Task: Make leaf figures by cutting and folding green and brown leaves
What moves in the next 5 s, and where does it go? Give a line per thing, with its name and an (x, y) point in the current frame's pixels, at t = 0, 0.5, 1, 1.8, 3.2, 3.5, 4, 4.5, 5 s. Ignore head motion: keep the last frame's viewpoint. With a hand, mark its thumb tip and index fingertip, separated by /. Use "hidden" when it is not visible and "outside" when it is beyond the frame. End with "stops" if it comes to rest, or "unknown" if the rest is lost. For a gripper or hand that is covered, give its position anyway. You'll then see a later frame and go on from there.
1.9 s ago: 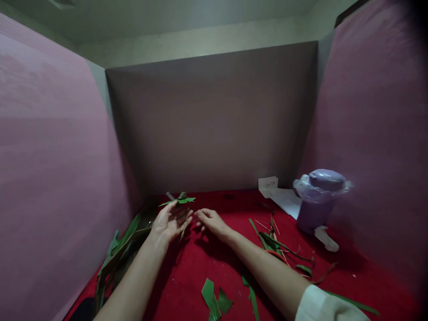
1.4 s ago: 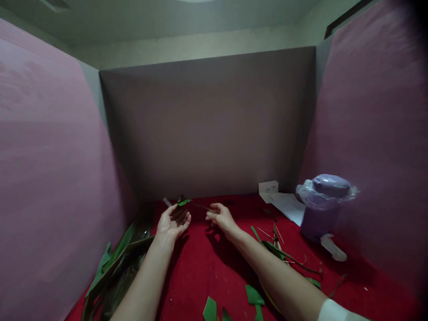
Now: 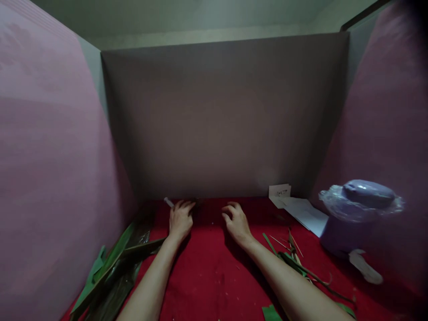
left hand: (191, 213)/(193, 203) (183, 215)/(188, 203) (190, 219)/(198, 209) (180, 217)/(188, 211) (178, 216)/(184, 208) (179, 218)/(182, 207) (180, 211)/(182, 207) (182, 216)/(184, 206) (179, 215)/(181, 211)

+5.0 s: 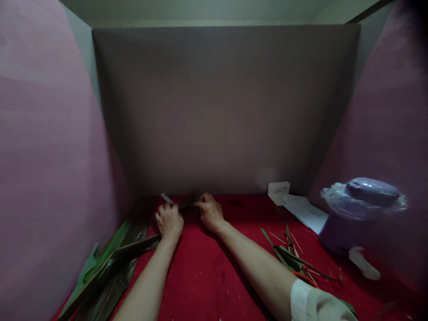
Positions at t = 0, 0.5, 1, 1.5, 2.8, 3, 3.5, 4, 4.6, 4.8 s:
left hand: (177, 211)/(179, 207) (184, 211)/(188, 208) (183, 211)/(187, 208) (182, 210)/(186, 208) (183, 211)/(186, 206) (181, 213)/(185, 204) (173, 213)/(178, 202) (171, 211)/(176, 202) (177, 197)/(178, 197) (180, 198)/(183, 196)
right hand: (202, 207)/(193, 206) (209, 208)/(199, 202) (202, 209)/(198, 204) (202, 209)/(200, 208) (196, 208)/(199, 208) (204, 199)/(205, 200) (202, 196)/(202, 194) (200, 198)/(199, 196) (206, 193)/(203, 192) (204, 194)/(201, 193)

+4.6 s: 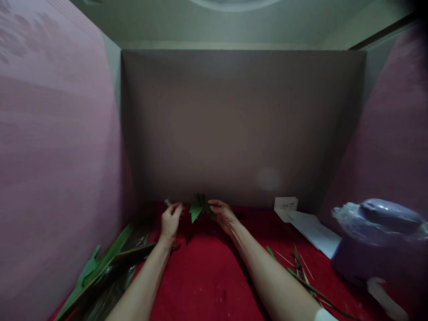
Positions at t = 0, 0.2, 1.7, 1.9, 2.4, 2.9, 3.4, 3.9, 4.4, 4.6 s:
green folded leaf figure: (199, 207) (198, 209) (202, 204) (201, 203) (194, 209) (192, 216) (199, 214) stops
left hand: (182, 204)/(183, 204) (185, 205)/(187, 204) (186, 217)/(189, 209) (189, 216)/(192, 207) (188, 208)/(188, 207) (188, 212)/(186, 207) (193, 212)/(192, 209) stops
right hand: (210, 202)/(207, 201) (209, 203)/(206, 202) (209, 201)/(205, 200) (208, 201)/(205, 199) (200, 208)/(197, 208) (208, 200)/(206, 203) (205, 206)/(203, 205) (204, 208)/(202, 206) unknown

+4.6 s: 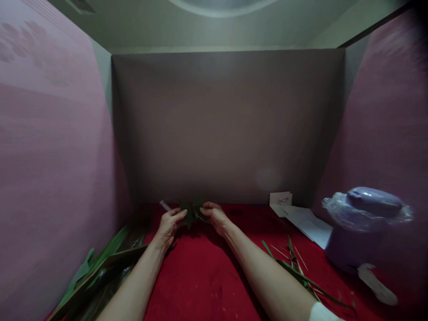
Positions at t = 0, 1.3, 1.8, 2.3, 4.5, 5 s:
green folded leaf figure: (193, 211) (207, 189) (206, 188) (205, 186) (204, 197) (207, 195)
left hand: (186, 210)/(187, 210) (198, 218)/(198, 210) (184, 217)/(190, 217) (184, 219)/(196, 219) (182, 219)/(191, 203) (185, 221)/(195, 206)
right hand: (201, 206)/(198, 204) (215, 192)/(214, 190) unknown

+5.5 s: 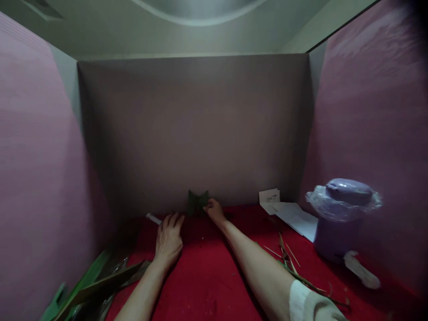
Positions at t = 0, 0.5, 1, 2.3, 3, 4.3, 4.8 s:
long brown leaf: (95, 290) (95, 290) (95, 290) (95, 290) (95, 290) (95, 290) (88, 298)
left hand: (175, 232)/(184, 216) (182, 222)/(190, 209) (188, 222)/(193, 210) unknown
right hand: (203, 202)/(203, 200) (201, 203)/(202, 200) (203, 200)/(204, 197) (225, 144)/(200, 180) outside outside/(320, 296) outside

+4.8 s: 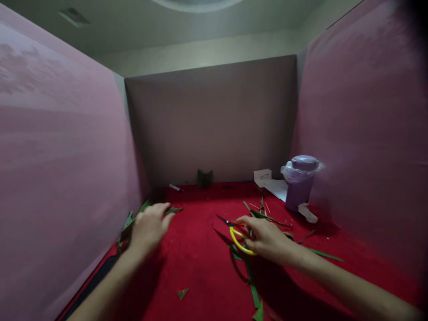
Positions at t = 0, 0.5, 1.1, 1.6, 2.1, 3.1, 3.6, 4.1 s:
long brown leaf: (144, 219) (146, 215) (217, 218) (226, 236) (230, 235) (219, 231) (205, 226) (203, 239)
crumpled white tissue: (308, 213) (308, 213) (308, 213) (308, 213) (308, 213) (308, 213) (303, 205) (266, 210)
left hand: (173, 213)/(172, 206) (138, 216)/(141, 214) (224, 227)/(225, 230) (231, 236)/(229, 237) (229, 238)/(225, 248) (222, 232)/(220, 224) (209, 229)/(208, 220) (202, 235)/(196, 227)
right hand: (245, 237)/(236, 225) (237, 238)/(234, 235) (235, 205)/(236, 203) (241, 214)/(246, 216) (246, 205)/(245, 213) (259, 192)/(253, 201) (302, 200)/(307, 203) (266, 215)/(268, 220)

